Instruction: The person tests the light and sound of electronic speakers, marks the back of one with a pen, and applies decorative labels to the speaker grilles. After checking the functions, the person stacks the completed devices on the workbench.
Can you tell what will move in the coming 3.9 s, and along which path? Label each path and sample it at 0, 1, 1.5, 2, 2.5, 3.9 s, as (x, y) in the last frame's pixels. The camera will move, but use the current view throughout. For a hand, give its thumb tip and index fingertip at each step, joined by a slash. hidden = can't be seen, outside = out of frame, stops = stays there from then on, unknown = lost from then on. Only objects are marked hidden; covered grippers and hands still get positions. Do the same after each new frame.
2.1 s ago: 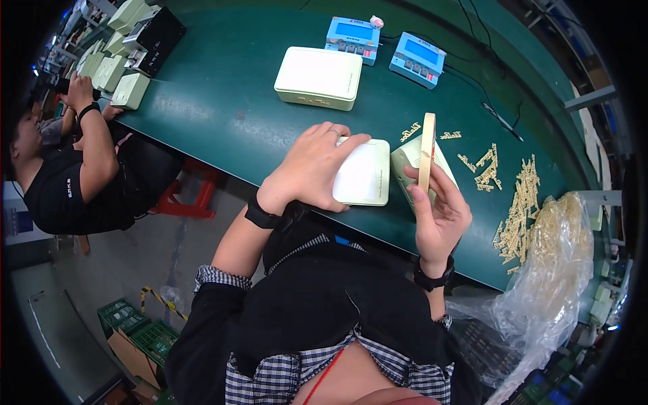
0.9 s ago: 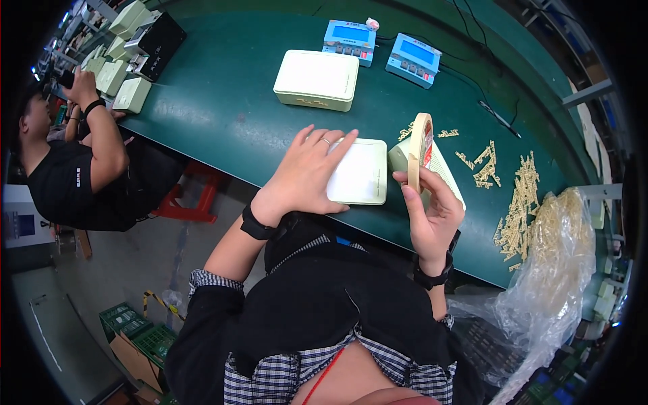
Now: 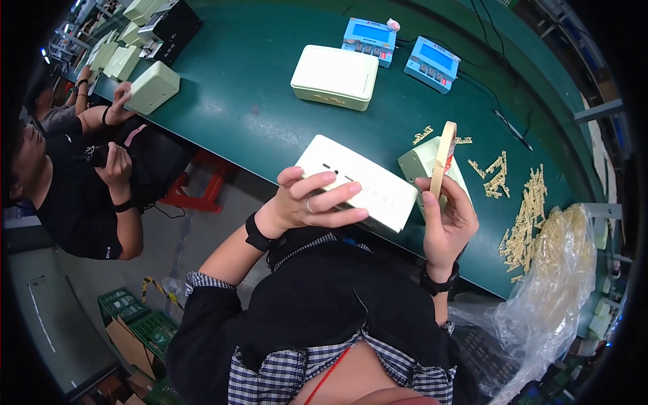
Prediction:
pale green speaker with light panel: (356, 184) (313, 174) (313, 174) (313, 174) (340, 165) (342, 176)
masking tape roll: (443, 160) (432, 163) (422, 174) (502, 201) (474, 210) hidden
pen: (512, 130) (512, 130) (512, 130) (512, 130) (512, 130) (396, 204)
left hand: (353, 205)/(367, 208) (388, 201)/(382, 190) (396, 203)/(391, 188) (389, 217)/(395, 209) (322, 161)/(318, 121) (338, 208)/(334, 135)
right hand: (424, 193)/(434, 169) (416, 193)/(416, 175) (414, 192)/(414, 177) (496, 213)/(497, 203) (466, 228)/(474, 219) (382, 171)/(381, 189)

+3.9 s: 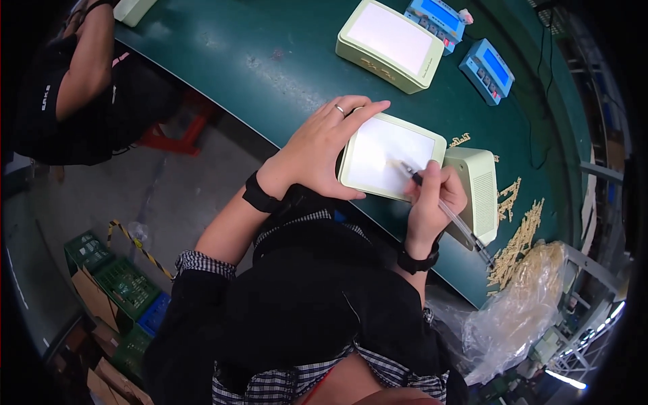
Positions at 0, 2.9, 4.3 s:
pale green speaker with light panel: (392, 157) (389, 161) (515, 263)
left hand: (359, 187)/(387, 104) (359, 190)/(385, 107) (437, 236)/(467, 112)
right hand: (429, 163)/(418, 181) (418, 163)/(412, 190) (495, 271)/(530, 287)

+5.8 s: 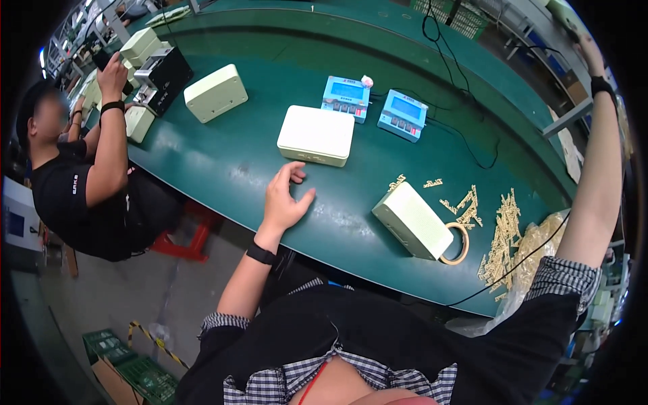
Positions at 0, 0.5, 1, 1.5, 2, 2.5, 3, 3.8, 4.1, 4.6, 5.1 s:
pale green speaker with light panel: (412, 221) (412, 221) (406, 231) (400, 240) (398, 238) (398, 237) (398, 238) (397, 238) (401, 235) (386, 230) (380, 247)
pen: hidden (533, 185) (513, 207) (498, 221) (486, 232) stops
gold script label: (433, 183) (433, 183) (433, 183) (424, 205) (410, 236) (400, 240) (402, 238) (399, 240) (403, 237) (386, 235) (379, 254)
left hand: (312, 190)/(302, 165) (390, 221)/(409, 179) (380, 245)/(405, 215) (371, 253)/(395, 220) (368, 252)/(387, 211) (372, 251)/(391, 212) unknown

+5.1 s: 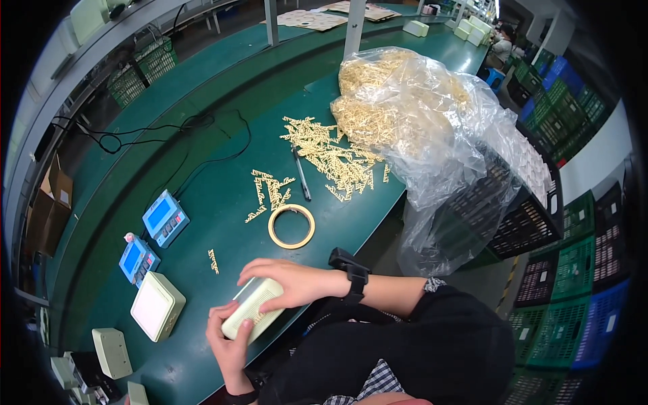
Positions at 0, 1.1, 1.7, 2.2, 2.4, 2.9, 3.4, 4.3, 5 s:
pale green speaker with light panel: (253, 309) (270, 310) (256, 291) stops
pale green speaker with light panel: (158, 306) (157, 304) (182, 320) (187, 328) stops
left hand: (248, 319)/(236, 311) (189, 304)/(158, 293) (202, 350)/(177, 330) (203, 343)/(163, 321) (206, 345)/(164, 319) (207, 348)/(164, 320) (205, 343)/(163, 320) (211, 352)/(164, 321) (214, 342)/(164, 318)
right hand: (263, 311)/(238, 280) (299, 327)/(235, 303) (273, 309)/(220, 276) (275, 311)/(222, 277) (276, 312)/(222, 277) (271, 315)/(225, 277) (268, 317)/(226, 277) unknown

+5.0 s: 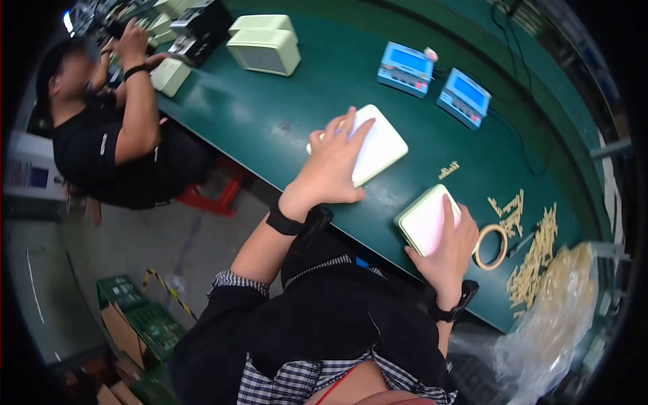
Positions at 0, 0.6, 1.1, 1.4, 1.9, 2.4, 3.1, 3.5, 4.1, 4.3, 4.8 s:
pale green speaker with light panel: (430, 223) (447, 235) stops
pale green speaker with light panel: (361, 147) (433, 247) (517, 287) (516, 303) (520, 286) (526, 300) (587, 179) (574, 154) (576, 168) stops
pale green speaker with grille: (263, 25) (263, 25) (267, 25) (281, 32) (326, 127) (384, 104) (385, 99) (387, 104) (379, 102) stops
pale green speaker with grille: (263, 53) (263, 53) (268, 49) (268, 58) (358, 125) (383, 145) (390, 141) stops
gold script label: (449, 170) (449, 170) (449, 170) (449, 170) (449, 170) (449, 170) (449, 170) (449, 170) (449, 170) (453, 168) (468, 160)
left hand: (353, 184)/(367, 117) (405, 258)/(425, 139) (302, 19)/(255, 11) (289, 45)/(271, 19) (343, 155)/(361, 100) (360, 152)/(414, 112) (373, 152)/(416, 116) (371, 157)/(412, 120) (378, 151)/(416, 116) (384, 150)/(423, 117) (420, 188)/(431, 146)
right hand: (413, 249)/(447, 197) (427, 241)/(445, 189) (506, 319)/(519, 275) (505, 330)/(519, 296) (513, 316)/(521, 283) (520, 323)/(528, 297) (581, 171)/(585, 167) (567, 146)/(568, 142) (510, 148)/(518, 135) (459, 169)/(459, 153) (465, 165)/(462, 165)

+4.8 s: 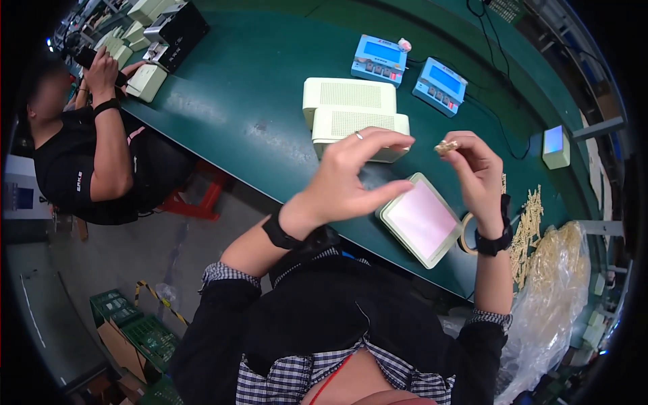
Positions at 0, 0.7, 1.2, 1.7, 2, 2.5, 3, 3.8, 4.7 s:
pale green speaker with grille: (349, 95) (349, 95) (343, 88) (309, 77) (317, 75) (312, 71) (341, 126) (379, 147) (379, 161)
pale green speaker with grille: (360, 134) (360, 134) (360, 134) (360, 134) (360, 134) (368, 137) (382, 130) (380, 187) (369, 190)
gold script label: (447, 148) (373, 145) (416, 121) (414, 117) (424, 124) (407, 124) (396, 135) (406, 133) (399, 130)
left hand: (398, 178)/(407, 136) (349, 146)/(345, 87) (321, 115)/(320, 83) (311, 93)/(281, 70) (296, 94)/(292, 64) (319, 68)/(291, 37) (340, 139)/(342, 73) (377, 210)/(363, 130) (388, 153)/(390, 128)
right hand: (443, 153)/(441, 153) (387, 147)/(381, 147) (423, 126)/(414, 120) (417, 126)/(411, 130) (406, 136)/(420, 129) (399, 137)/(405, 116) (361, 178)/(392, 120) (394, 160)/(406, 130) (389, 137)/(387, 123)

